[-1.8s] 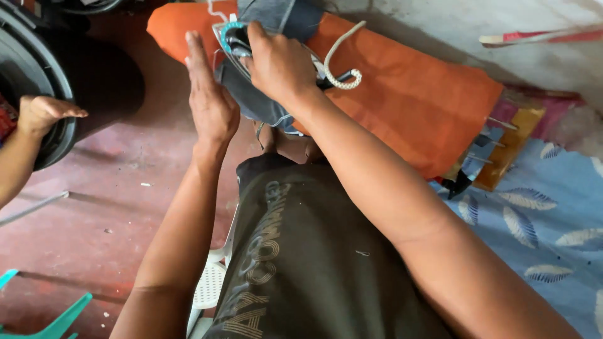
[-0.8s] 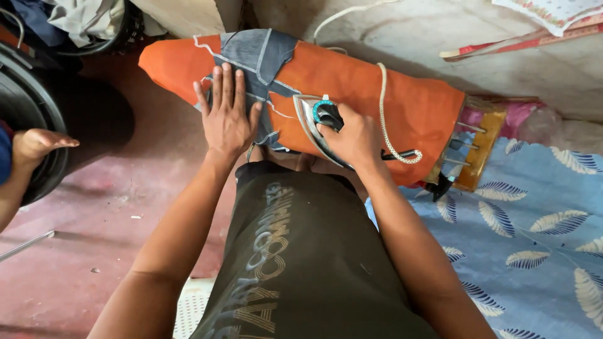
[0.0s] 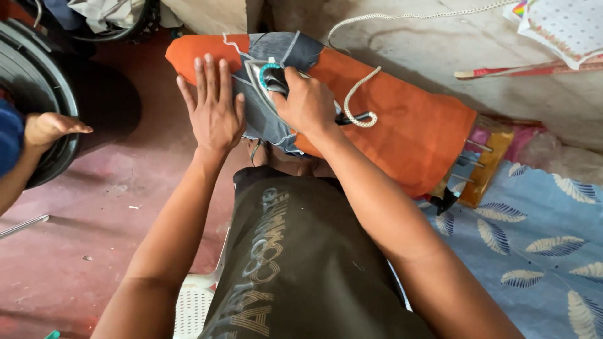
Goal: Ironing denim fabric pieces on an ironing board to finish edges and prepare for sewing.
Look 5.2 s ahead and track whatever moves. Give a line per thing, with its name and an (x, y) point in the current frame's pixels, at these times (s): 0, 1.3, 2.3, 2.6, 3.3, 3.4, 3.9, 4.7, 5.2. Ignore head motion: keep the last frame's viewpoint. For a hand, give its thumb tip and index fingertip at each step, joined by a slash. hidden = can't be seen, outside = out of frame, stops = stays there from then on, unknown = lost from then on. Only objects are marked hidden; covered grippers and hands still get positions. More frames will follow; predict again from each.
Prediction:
clothes iron with teal dial: (281, 91) (340, 135) (474, 174) (480, 172) (479, 171) (479, 174) (486, 167) stops
blue denim garment: (262, 99) (262, 99) (272, 115) (270, 111) (257, 147) (254, 152) (258, 150) (122, 106) (170, 67)
left hand: (241, 92)/(222, 61) (270, 108)/(253, 71) (308, 147)/(298, 155) (301, 151)/(298, 149) (218, 180)/(220, 185) (218, 176)/(217, 182) (290, 208)/(279, 205) (105, 121)/(88, 128) (217, 113)/(204, 110)
right hand: (273, 94)/(291, 85) (338, 137)/(348, 125) (477, 158)/(489, 160) (479, 158)/(489, 159) (481, 153)/(496, 153) (480, 149)/(514, 138) (287, 146)/(256, 147) (149, 30)/(150, 27) (258, 39)/(250, 30)

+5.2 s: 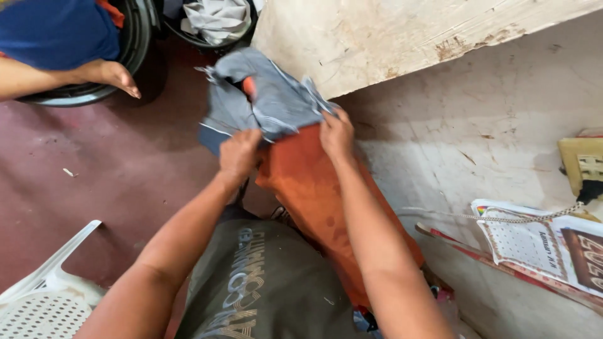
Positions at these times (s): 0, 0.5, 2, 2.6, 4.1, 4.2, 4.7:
blue denim garment: (264, 99) (302, 140) (328, 153) (328, 150) (323, 148) (315, 142) (328, 150)
red spray bottle with black nozzle: hidden hidden (377, 316) (372, 323) (362, 254) (368, 277) (367, 323)
left hand: (260, 146)/(254, 138) (261, 176)/(260, 170) (316, 160)/(315, 159) (316, 168)/(328, 166) (316, 180)/(310, 159) (309, 167)/(300, 166) (319, 169)/(322, 164)
right hand: (324, 119)/(323, 111) (353, 163)/(359, 153) (367, 316)/(376, 320) (396, 326)/(395, 329) (358, 226)/(362, 230) (371, 255)/(377, 251) (389, 323)/(385, 322)

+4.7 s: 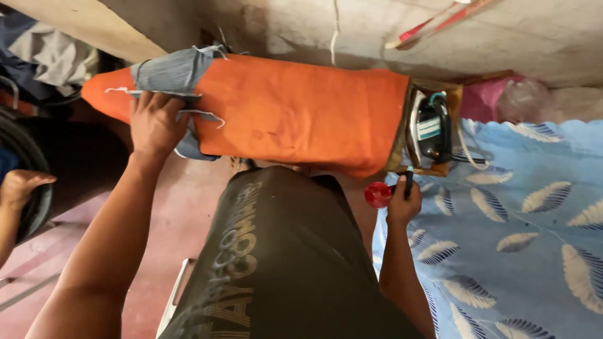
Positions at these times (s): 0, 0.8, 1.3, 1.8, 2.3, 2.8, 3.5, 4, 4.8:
clothes iron with teal dial: (432, 129) (432, 129) (432, 129) (428, 126) (367, 121) (215, 108) (376, 93) (205, 107) (141, 105)
blue denim garment: (177, 89) (166, 81) (171, 87) (170, 84) (157, 93) (161, 83) (158, 85) (158, 85) (166, 123)
red spray bottle with black nozzle: (386, 193) (387, 181) (394, 175) stops
left hand: (186, 113)/(179, 108) (178, 105)/(175, 92) (192, 110)/(191, 93) (189, 102)/(182, 108) (180, 113)/(179, 114) (183, 124)/(170, 106) (201, 128)/(174, 98) (193, 132)/(164, 102) (124, 136)/(132, 134)
right hand: (404, 177)/(405, 179) (405, 179)/(407, 184) (422, 150)/(436, 150) (432, 111)/(435, 118) (366, 114)/(373, 98) (204, 111)/(209, 88) (370, 107)/(362, 78) (197, 116)/(204, 94) (119, 108)/(135, 94)

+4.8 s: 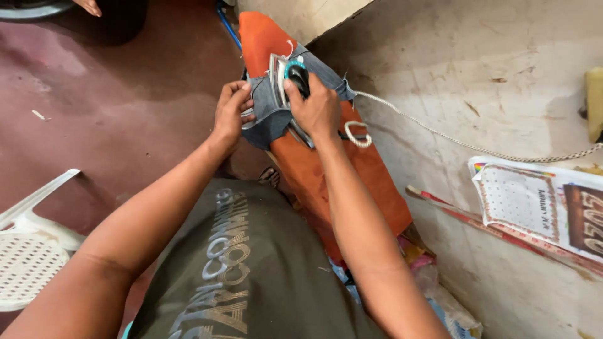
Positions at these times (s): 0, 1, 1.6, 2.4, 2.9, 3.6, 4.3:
clothes iron with teal dial: (296, 91) (328, 136) (311, 97) (298, 79) (319, 100) (340, 132) (307, 72)
blue denim garment: (271, 102) (293, 91) (292, 87) stops
left hand: (249, 87)/(245, 85) (285, 73)/(282, 71) (267, 57)/(266, 49) (180, 93)/(179, 86) (300, 77)/(295, 42) (295, 98)/(309, 66) (242, 83)/(234, 53)
right hand: (288, 81)/(301, 81) (317, 132)/(325, 130) (304, 92)/(313, 88) (286, 74)/(299, 84) (304, 90)/(315, 101) (326, 126)/(335, 120) (290, 63)/(304, 73)

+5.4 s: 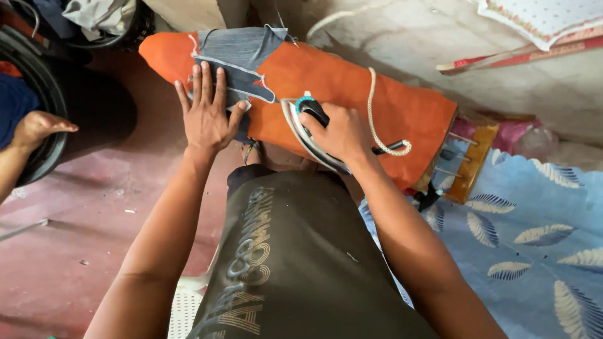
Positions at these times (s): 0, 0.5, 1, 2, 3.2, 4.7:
clothes iron with teal dial: (316, 124) (231, 81) (219, 74) (401, 154) (287, 70) (285, 67)
blue denim garment: (236, 68) (236, 68) (236, 68) (238, 81) (249, 76) (249, 76)
left hand: (244, 102)/(219, 68) (209, 159)/(189, 144) (255, 170)/(261, 145) (296, 124)/(297, 92) (256, 49)/(258, 17) (256, 45)/(255, 13)
right hand: (302, 114)/(320, 120) (218, 84)/(238, 76) (216, 81)/(231, 68) (394, 150)/(407, 147) (276, 65)/(293, 52) (276, 67)/(298, 58)

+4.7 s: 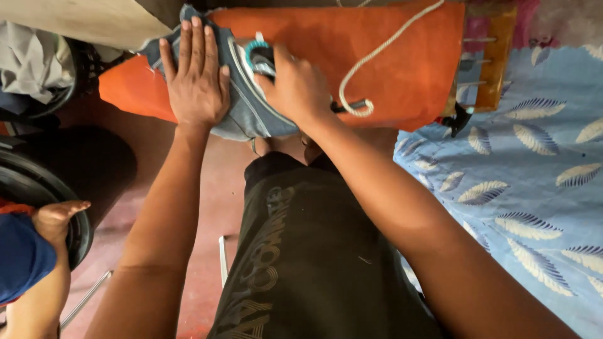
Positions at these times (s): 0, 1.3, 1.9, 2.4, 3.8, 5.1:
clothes iron with teal dial: (267, 73) (301, 121) (289, 57) (337, 112) (296, 114) (379, 142)
blue denim garment: (229, 85) (229, 85) (214, 88) (225, 92) (225, 92) (215, 96)
left hand: (227, 65)/(209, 27) (241, 85)/(212, 40) (293, 132)/(280, 96) (272, 80)/(245, 42) (221, 65)/(201, 30) (294, 111)/(250, 68)
right hand: (258, 78)/(277, 57) (297, 125)/(311, 112) (286, 54)/(304, 44) (333, 118)/(345, 99) (292, 119)/(307, 102) (372, 146)/(387, 131)

